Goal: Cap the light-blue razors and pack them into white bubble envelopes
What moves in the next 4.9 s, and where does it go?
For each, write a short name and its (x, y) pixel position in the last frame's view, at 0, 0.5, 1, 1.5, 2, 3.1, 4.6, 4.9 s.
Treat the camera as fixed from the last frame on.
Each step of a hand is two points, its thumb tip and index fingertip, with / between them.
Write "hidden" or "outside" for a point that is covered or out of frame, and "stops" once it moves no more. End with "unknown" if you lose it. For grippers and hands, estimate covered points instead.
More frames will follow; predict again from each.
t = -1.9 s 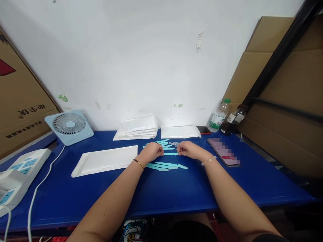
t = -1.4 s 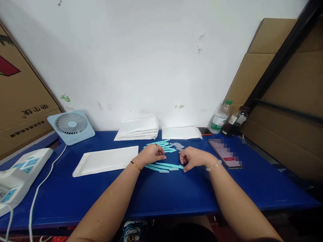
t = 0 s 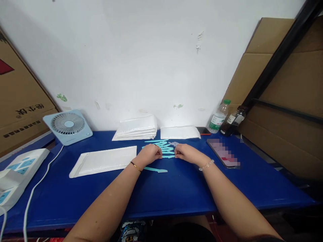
light-blue razor: (155, 170) (151, 169) (161, 164) (161, 162) (163, 162) (160, 168) stops
light-blue razor: hidden hidden hidden hidden hidden (165, 155) (162, 165) (162, 165)
left hand: (161, 157)/(161, 158) (155, 173)/(155, 168) (156, 165)/(157, 166) (156, 163)/(158, 165) (159, 164)/(161, 165) (158, 155)/(158, 157) stops
right hand: (177, 156)/(177, 156) (165, 169)/(165, 168) (181, 150)/(180, 151) (176, 161)/(176, 162) (173, 163)/(173, 165) (180, 154)/(179, 156) stops

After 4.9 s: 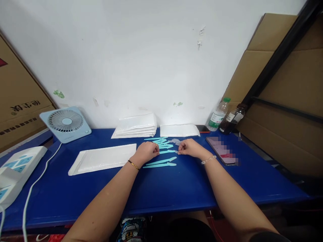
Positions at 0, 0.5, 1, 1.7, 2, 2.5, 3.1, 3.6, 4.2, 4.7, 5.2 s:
light-blue razor: (164, 152) (164, 158) (162, 160) stops
light-blue razor: hidden hidden (164, 150) (164, 152) (163, 157) stops
light-blue razor: hidden hidden hidden hidden hidden hidden (159, 144) (161, 147) (162, 148) (163, 152) (163, 153)
left hand: (158, 153)/(157, 155) (161, 159)/(161, 159) (159, 150)/(159, 151) (159, 151)/(159, 152) (159, 150)/(158, 148) (157, 148)/(156, 150) (157, 148)/(157, 146) (156, 147)/(155, 150) (156, 147)/(155, 150) (159, 152)/(158, 152) (154, 147)/(154, 148)
right hand: (179, 153)/(180, 153) (175, 156)/(175, 155) (183, 150)/(181, 150) (173, 152)/(173, 153) (181, 143)/(180, 144) (179, 148)/(180, 149) (181, 143)/(180, 142) (181, 144)/(181, 146) (177, 147)/(176, 147) (173, 150)/(173, 151) (179, 145)/(178, 146)

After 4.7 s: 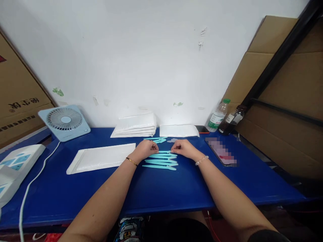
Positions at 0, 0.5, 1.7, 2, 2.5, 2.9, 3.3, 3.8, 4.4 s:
bunch of light-blue razors: hidden hidden hidden hidden hidden hidden (162, 158) (162, 161) (168, 149)
light-blue razor: hidden (158, 138) (158, 138) (158, 138) (158, 138) (164, 141) (165, 145) hidden hidden
left hand: (158, 151)/(157, 152) (153, 146)/(153, 147) (154, 146)/(154, 146) (155, 146)/(155, 147) (158, 146)/(158, 146) (161, 147)/(161, 141) (164, 151)/(162, 145) (156, 165)/(158, 161) (166, 155)/(162, 153)
right hand: (173, 150)/(173, 151) (178, 145)/(177, 146) (174, 145)/(174, 146) (174, 147)/(175, 147) (174, 144)/(174, 144) (176, 142)/(175, 141) (172, 145)/(171, 144) (167, 167)/(165, 161) (174, 142)/(171, 132)

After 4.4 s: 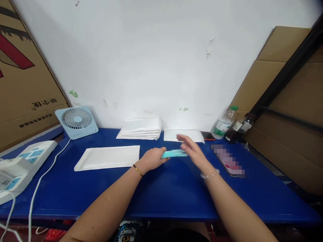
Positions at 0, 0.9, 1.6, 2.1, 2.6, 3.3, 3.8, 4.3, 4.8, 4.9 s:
white bubble envelope: (107, 157) (105, 161) (151, 163) (152, 159) (151, 157) (149, 157) (153, 157) (152, 158) (153, 157) (151, 158)
bunch of light-blue razors: (172, 154) (187, 148) (189, 143) (189, 143) (185, 145) (186, 145) (182, 146) (179, 144) (177, 151) hidden
left hand: (169, 159)/(165, 157) (128, 158)/(129, 149) (138, 150)/(132, 143) (168, 172)/(170, 153) (170, 159)/(168, 146) (168, 161)/(169, 148) (173, 155)/(169, 139) (169, 160)/(170, 138) (169, 159)/(167, 136) (168, 158)/(167, 136)
right hand: (178, 147)/(175, 137) (186, 137)/(187, 140) (191, 137)/(191, 140) (191, 137)/(191, 141) (184, 139)/(181, 144) (186, 140)/(184, 143) (180, 140)/(176, 141) (172, 146)/(171, 140) (182, 139)/(175, 137) (178, 141)/(170, 140)

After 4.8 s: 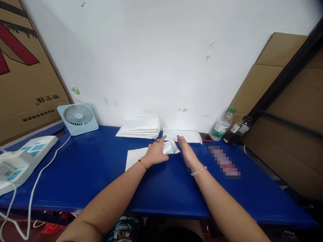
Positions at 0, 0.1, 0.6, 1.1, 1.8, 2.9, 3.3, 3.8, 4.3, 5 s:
white bubble envelope: (151, 155) (149, 156) (164, 145) (173, 149) (170, 163) (144, 118) stops
white bubble envelope: (182, 136) (182, 136) (182, 136) (182, 136) (182, 136) (182, 136) (180, 138) (177, 147) (170, 156) (147, 147)
left hand: (166, 157)/(165, 136) (166, 157)/(166, 135) (173, 160)/(165, 130) (173, 156)/(165, 132) (173, 155)/(172, 154) (122, 124)/(133, 124) (131, 128)/(132, 130) (155, 136)/(153, 132) (162, 166)/(168, 146) (151, 132)/(144, 131)
right hand: (180, 138)/(173, 136) (176, 140)/(168, 139) (183, 141)/(183, 145) (191, 138)/(191, 141) (184, 137)/(186, 136) (159, 114)/(158, 116) (177, 146)/(178, 138) (187, 157)/(183, 144) (180, 162)/(171, 154) (180, 155)/(176, 146)

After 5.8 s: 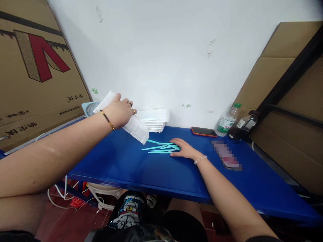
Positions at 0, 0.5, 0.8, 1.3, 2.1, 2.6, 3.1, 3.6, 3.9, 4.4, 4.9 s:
white bubble envelope: (124, 119) (137, 135) (144, 136) (140, 135) stops
light-blue razor: hidden hidden hidden (164, 149) (167, 142) (165, 139) stops
light-blue razor: hidden hidden hidden hidden (166, 150) (167, 149) (166, 141) stops
light-blue razor: hidden hidden hidden hidden (170, 156) (170, 156) (170, 155) (168, 146) (166, 144) stops
light-blue razor: hidden hidden hidden hidden hidden hidden hidden (151, 152) (151, 152) (164, 146) (163, 148)
left hand: (136, 117)/(134, 110) (131, 133)/(131, 127) (140, 142)/(142, 130) (155, 154)/(157, 152) (164, 142)/(164, 144) (165, 150)/(163, 149) (166, 153)/(165, 150) (164, 145)/(162, 146) (155, 152)/(154, 148) (160, 146)/(160, 148) (159, 153)/(158, 147)
right hand: (172, 156)/(169, 142) (168, 160)/(163, 147) (175, 146)/(171, 141) (175, 151)/(175, 150) (178, 143)/(179, 145) (171, 152)/(175, 152) (178, 149)/(182, 149) (179, 148)/(180, 149) (181, 143)/(181, 144) (170, 146)/(172, 149) (181, 140)/(181, 142)

